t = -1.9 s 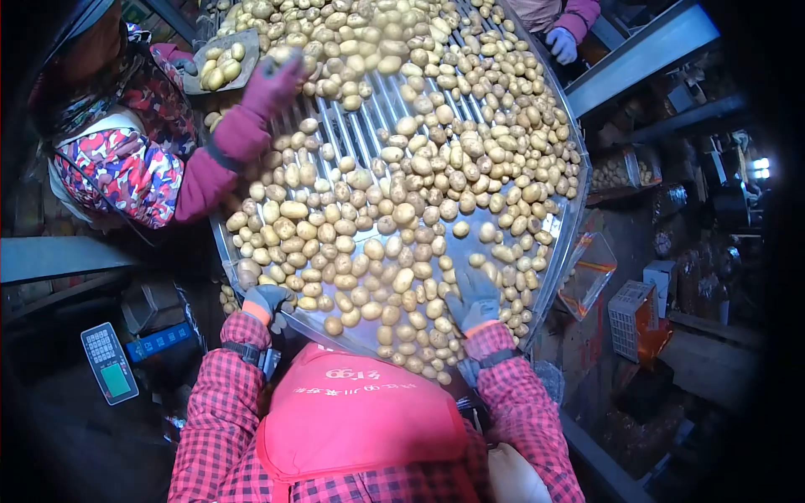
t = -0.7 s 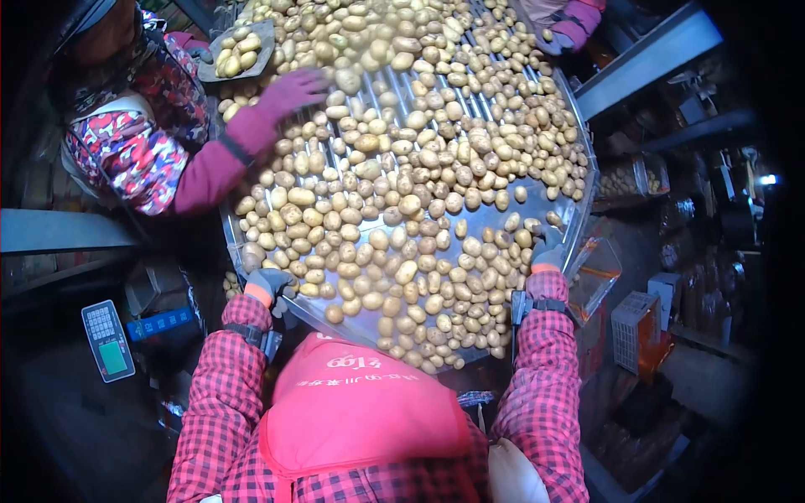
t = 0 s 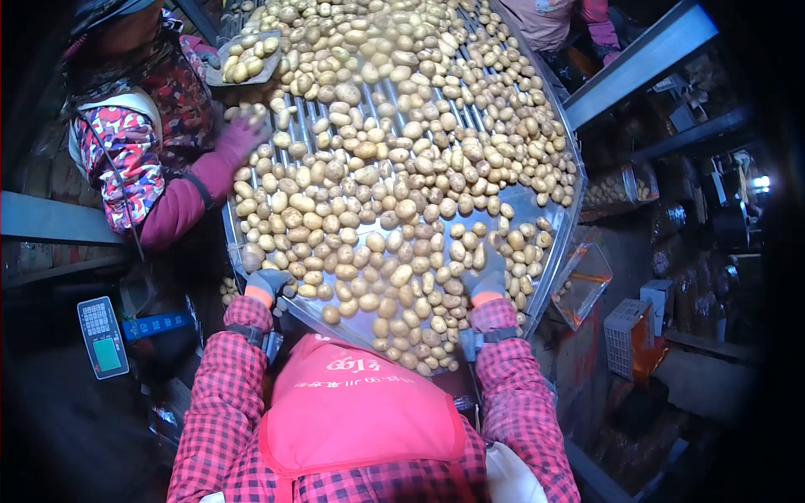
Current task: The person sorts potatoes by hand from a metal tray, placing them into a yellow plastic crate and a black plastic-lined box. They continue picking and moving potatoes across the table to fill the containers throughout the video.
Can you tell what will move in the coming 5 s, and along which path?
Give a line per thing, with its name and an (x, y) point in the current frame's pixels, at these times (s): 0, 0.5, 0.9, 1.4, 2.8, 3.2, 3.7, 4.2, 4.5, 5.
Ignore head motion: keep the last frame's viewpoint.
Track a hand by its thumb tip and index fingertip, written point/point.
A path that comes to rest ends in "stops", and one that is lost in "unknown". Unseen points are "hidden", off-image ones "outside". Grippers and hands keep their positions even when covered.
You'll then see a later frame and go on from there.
handful of yellow potatoes: hidden hidden (374, 313) (351, 343) hidden hidden hidden hidden hidden hidden
left hand: (290, 277)/(293, 285) (299, 274)/(299, 282) (352, 274)/(380, 285) (357, 310)/(377, 316) (384, 305)/(386, 288) (324, 217)/(316, 199) (336, 251)/(328, 233) (338, 257)/(334, 231) (353, 243)/(349, 219) (347, 234)/(343, 210)
right hand: (471, 263)/(493, 241) (503, 241)/(510, 236) (414, 282)/(417, 268) (450, 245)/(455, 230) (413, 309)/(421, 284) (416, 308)/(423, 282) (388, 288)/(387, 267) (455, 305)/(478, 292) (441, 329)/(469, 308) (414, 363)/(444, 347)

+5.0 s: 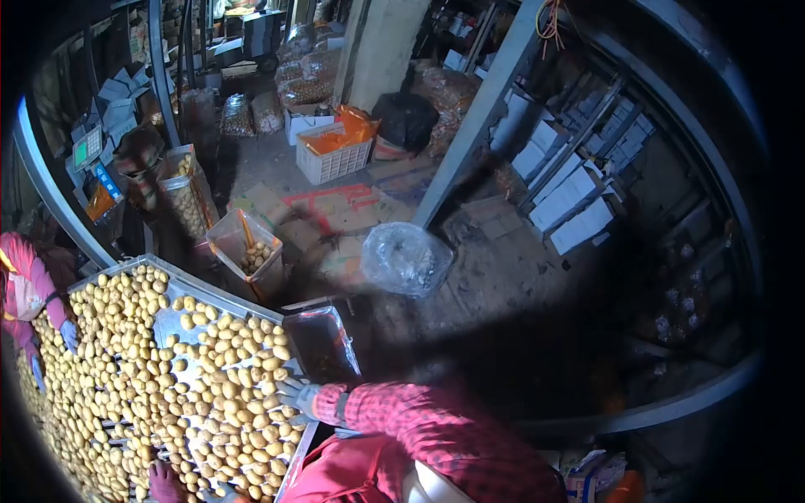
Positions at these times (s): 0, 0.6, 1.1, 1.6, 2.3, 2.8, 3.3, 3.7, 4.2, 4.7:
handful of yellow potatoes: hidden hidden hidden hidden hidden hidden hidden (276, 500) (266, 485) (256, 481)
left hand: (211, 472)/(193, 474) (208, 501)/(197, 502) outside outside outside outside/(255, 501) (242, 496)/(248, 484) (257, 498)/(245, 486) (245, 479)/(244, 471) (243, 476)/(235, 468)
right hand: (295, 424)/(277, 398) (333, 403)/(330, 391) (298, 428)/(301, 424) (275, 442)/(271, 441) (239, 428)/(218, 418) (279, 366)/(263, 362) (244, 450)/(231, 447) (225, 444)/(220, 442) (217, 379)/(206, 371) (186, 363)/(183, 351)

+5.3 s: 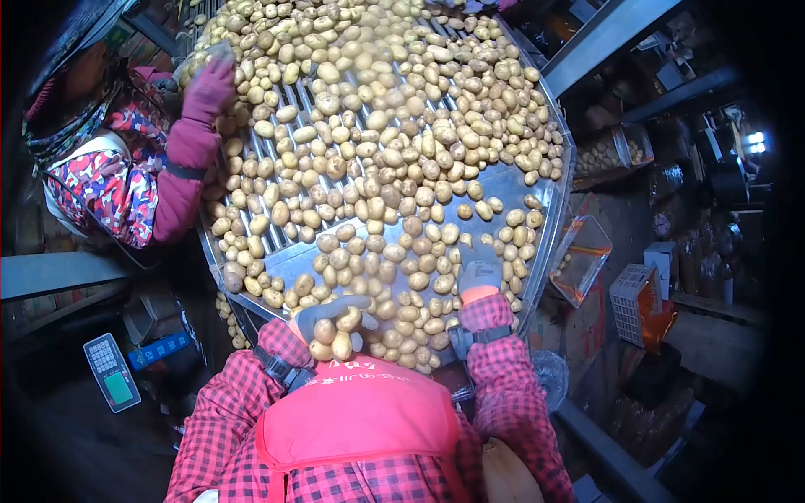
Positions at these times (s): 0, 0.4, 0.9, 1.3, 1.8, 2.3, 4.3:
handful of yellow potatoes: (335, 338) (344, 343) (340, 338) (290, 344) (262, 358) (231, 352) hidden
left hand: (342, 316)/(365, 305) (367, 317)/(385, 313) (349, 330)/(366, 333) (299, 329)/(310, 331) (258, 346)/(263, 348) (210, 356)/(221, 350) (215, 351)/(220, 351)
right hand: (461, 262)/(461, 243) (434, 268)/(433, 243) (375, 302)/(370, 261) (487, 223)/(505, 209) (323, 288)/(315, 251) (364, 285)/(363, 263) (349, 346)/(356, 342)

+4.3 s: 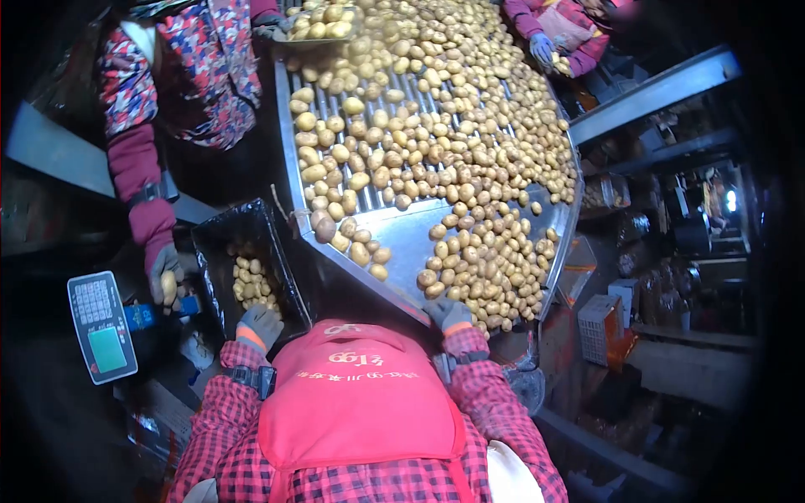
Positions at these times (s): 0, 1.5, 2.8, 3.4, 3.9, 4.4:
left hand: (259, 314)/(267, 313) (372, 243)/(365, 252) (359, 243)/(360, 253) (363, 244)/(366, 253) stops
right hand: (429, 309)/(431, 307) (505, 270)/(509, 267) (522, 272)/(532, 264) (489, 304)/(506, 286) (436, 286)/(436, 263) (515, 213)/(525, 208)

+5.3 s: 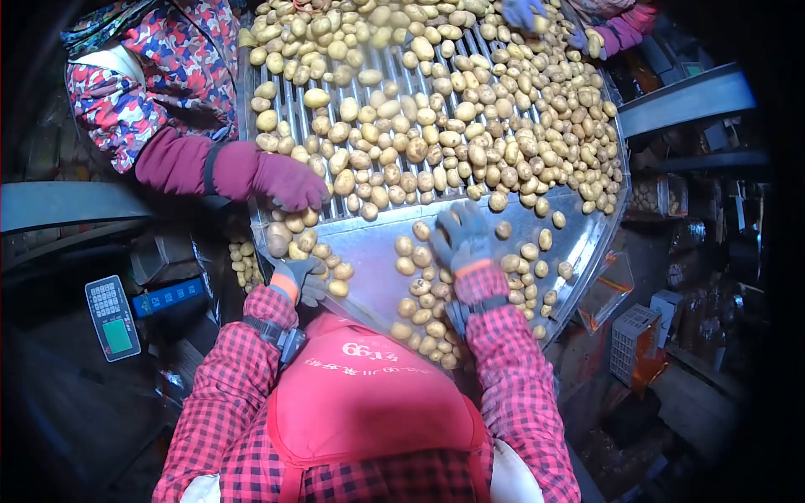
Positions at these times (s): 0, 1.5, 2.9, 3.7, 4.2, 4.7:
left hand: (319, 262)/(323, 272) (320, 265)/(323, 275) (320, 269)/(320, 280) (376, 301)/(388, 311) (369, 309)/(384, 323) (359, 321)/(375, 306)
right hand: (436, 239)/(443, 219) (387, 281)/(403, 255) (501, 324)/(509, 319) (455, 318)/(471, 298) (499, 271)/(505, 263) (411, 325)/(413, 310)

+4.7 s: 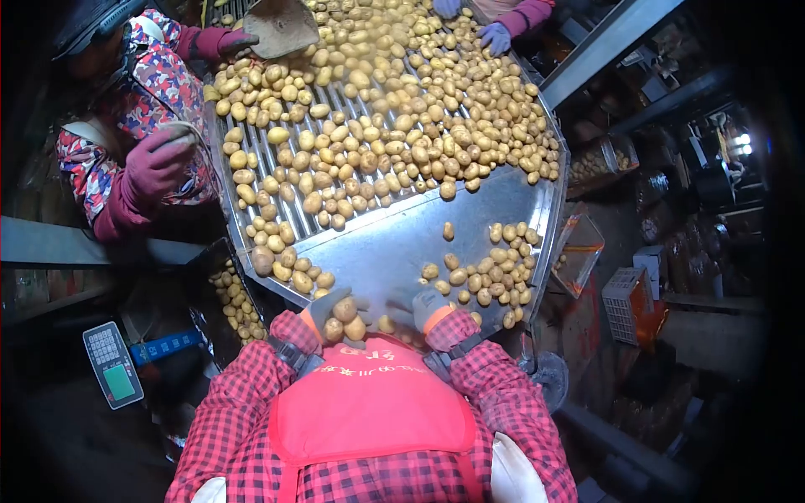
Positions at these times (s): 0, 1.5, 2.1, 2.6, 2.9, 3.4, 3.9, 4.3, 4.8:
handful of yellow potatoes: (345, 321) (242, 337) hidden hidden hidden hidden hidden hidden hidden
left hand: (346, 312)/(358, 298) (231, 326)/(244, 312) (274, 235)/(258, 218) (282, 238)/(265, 209) (306, 257)/(297, 241) (319, 299)/(312, 295) (340, 299)/(343, 287) (345, 294)/(350, 288) (337, 315)/(339, 321)
right hand: (395, 311)/(394, 297) (445, 289)/(471, 267) (429, 311)/(447, 288) (430, 307)/(449, 285) (432, 305)/(448, 284) (436, 305)/(445, 289) (396, 294)/(397, 287) (393, 251)/(387, 235) (493, 242)/(500, 233)

